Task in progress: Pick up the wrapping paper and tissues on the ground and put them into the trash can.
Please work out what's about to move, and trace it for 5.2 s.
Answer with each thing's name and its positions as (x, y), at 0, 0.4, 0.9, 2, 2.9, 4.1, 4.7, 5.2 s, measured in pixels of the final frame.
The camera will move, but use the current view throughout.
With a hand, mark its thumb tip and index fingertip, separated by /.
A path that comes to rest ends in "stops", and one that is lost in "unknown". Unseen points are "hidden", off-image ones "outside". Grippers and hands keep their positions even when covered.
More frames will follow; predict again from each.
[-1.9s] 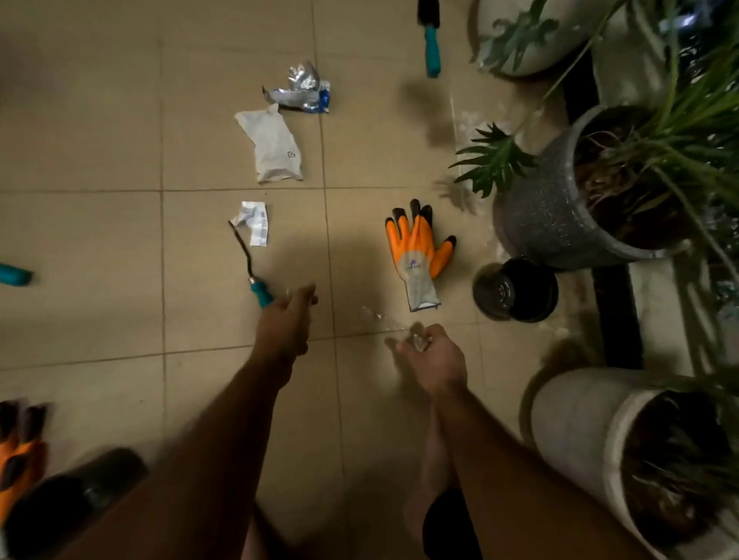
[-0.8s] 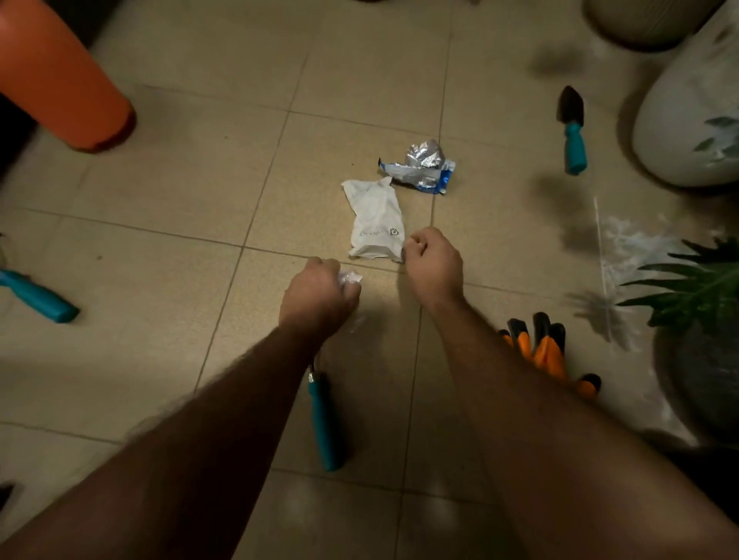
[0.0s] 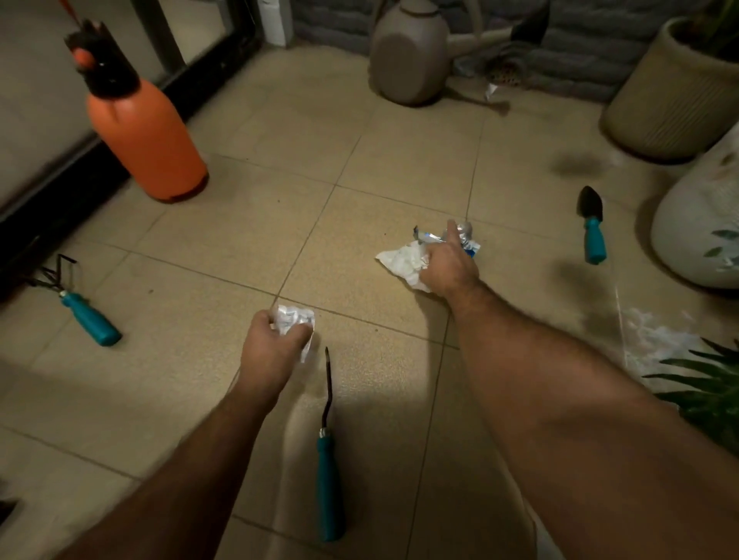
small white printed wrapper: (296, 321) (271, 325) outside hidden hidden outside outside outside
white paper bag: (406, 263) (392, 287) (243, 306) hidden hidden outside outside outside
silver and blue foil wrapper: (455, 238) (434, 269) (235, 395) hidden hidden hidden outside outside
clear plastic wrapper: hidden hidden (336, 452) hidden hidden hidden outside outside
small shiny plastic scrap: (492, 90) (492, 90) (492, 90) (492, 90) (492, 90) (492, 90) (478, 88) (466, 86)
left hand: (307, 322)/(291, 314) (294, 319)/(272, 318) (102, 412)/(126, 427) unknown
right hand: (428, 269)/(424, 248) (423, 286)/(425, 280) (263, 352)/(270, 358) unknown

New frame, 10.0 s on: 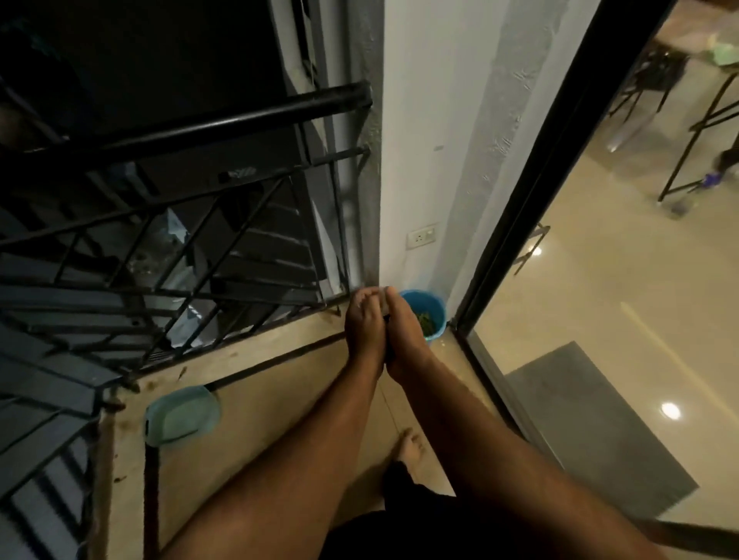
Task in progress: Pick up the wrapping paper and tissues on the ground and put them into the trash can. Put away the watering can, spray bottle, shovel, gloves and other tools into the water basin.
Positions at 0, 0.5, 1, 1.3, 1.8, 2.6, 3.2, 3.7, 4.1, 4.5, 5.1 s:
white paper bag: (408, 338) (418, 238) (421, 251) (423, 276) (419, 308) (411, 305) (411, 305) (411, 305) (411, 305) hidden hidden
left hand: (370, 297)/(382, 291) (408, 212)/(418, 226) (415, 248)/(418, 248) (417, 270)/(417, 273) (408, 296)/(413, 308) (409, 301)/(407, 296) (418, 296)/(414, 290) (456, 282)/(463, 276) (459, 347)/(484, 345) (439, 547)/(482, 549) outside

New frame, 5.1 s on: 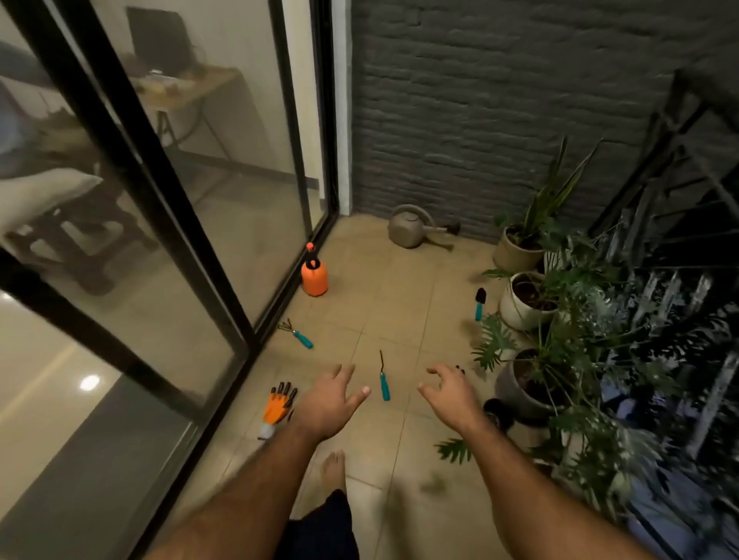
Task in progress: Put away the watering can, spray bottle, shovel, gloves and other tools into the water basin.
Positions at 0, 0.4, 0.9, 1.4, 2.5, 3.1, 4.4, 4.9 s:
gray-brown watering can: (406, 227) (406, 227) (406, 227) (406, 227) (406, 227) (411, 227) (525, 122) (530, 150)
left hand: (367, 387)/(351, 361) (390, 260)/(380, 249) (422, 179)/(412, 177) (414, 137)/(408, 139) (405, 188)/(403, 186) (404, 207)/(404, 207) (541, 80)/(541, 85) (566, 102)/(572, 104)
right hand: (419, 383)/(427, 369) (435, 269)/(441, 265) (454, 195)/(457, 196) (437, 153)/(441, 157) (428, 201)/(434, 203) (430, 219)/(431, 220) (557, 101)/(560, 97) (553, 120)/(554, 122)

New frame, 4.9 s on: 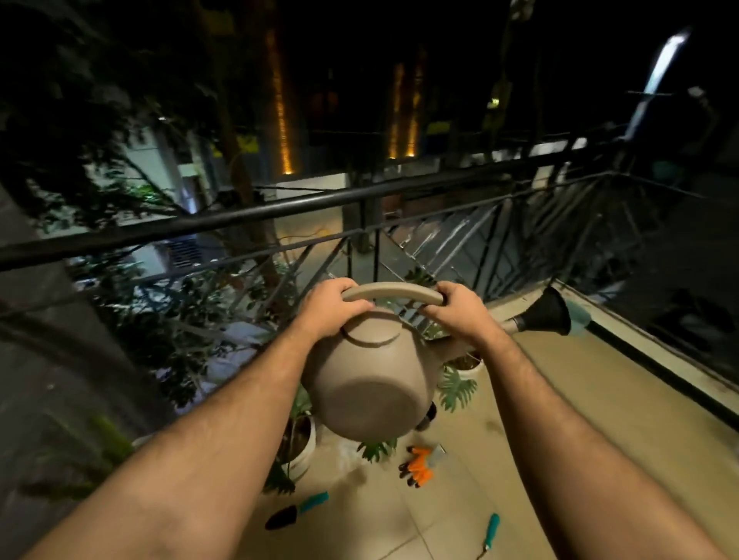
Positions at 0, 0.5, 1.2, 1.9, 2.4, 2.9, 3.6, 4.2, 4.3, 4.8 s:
gray-brown watering can: (372, 372) (431, 391) (612, 359) (666, 280) (673, 254) (663, 236) (596, 252) (562, 295) (559, 301) (554, 306)
left hand: (373, 306)/(366, 301) (451, 332)/(446, 327) (631, 310)/(625, 302) (690, 243)/(684, 238) (693, 226)/(688, 222) (673, 219)/(669, 215) (588, 241)/(582, 239) (564, 285)/(552, 288) (561, 292)/(549, 294) (554, 300)/(545, 300)
right hand: (420, 311)/(428, 307) (487, 350)/(502, 358) (684, 333)/(695, 339) (728, 258)/(737, 264) (724, 239)/(730, 242) (697, 221)/(706, 224) (611, 245)/(611, 249) (569, 298)/(568, 299) (565, 304)/(564, 305) (559, 310)/(558, 310)

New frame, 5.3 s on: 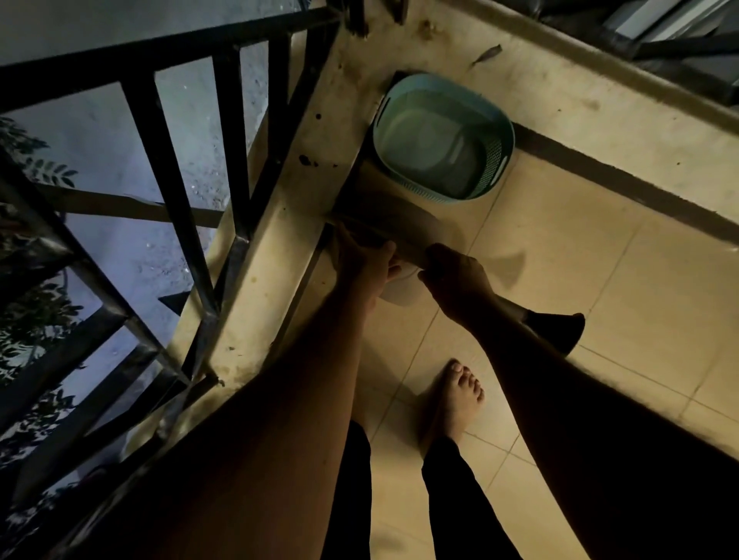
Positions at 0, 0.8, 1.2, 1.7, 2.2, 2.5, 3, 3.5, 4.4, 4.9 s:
gray-brown watering can: (396, 242) (400, 236) (411, 256) (411, 256) hidden hidden hidden hidden hidden hidden
left hand: (395, 249)/(349, 223) (394, 235)/(355, 218) (472, 332)/(417, 254) unknown
right hand: (422, 269)/(420, 257) (432, 274)/(444, 235) (511, 355)/(545, 292) unknown

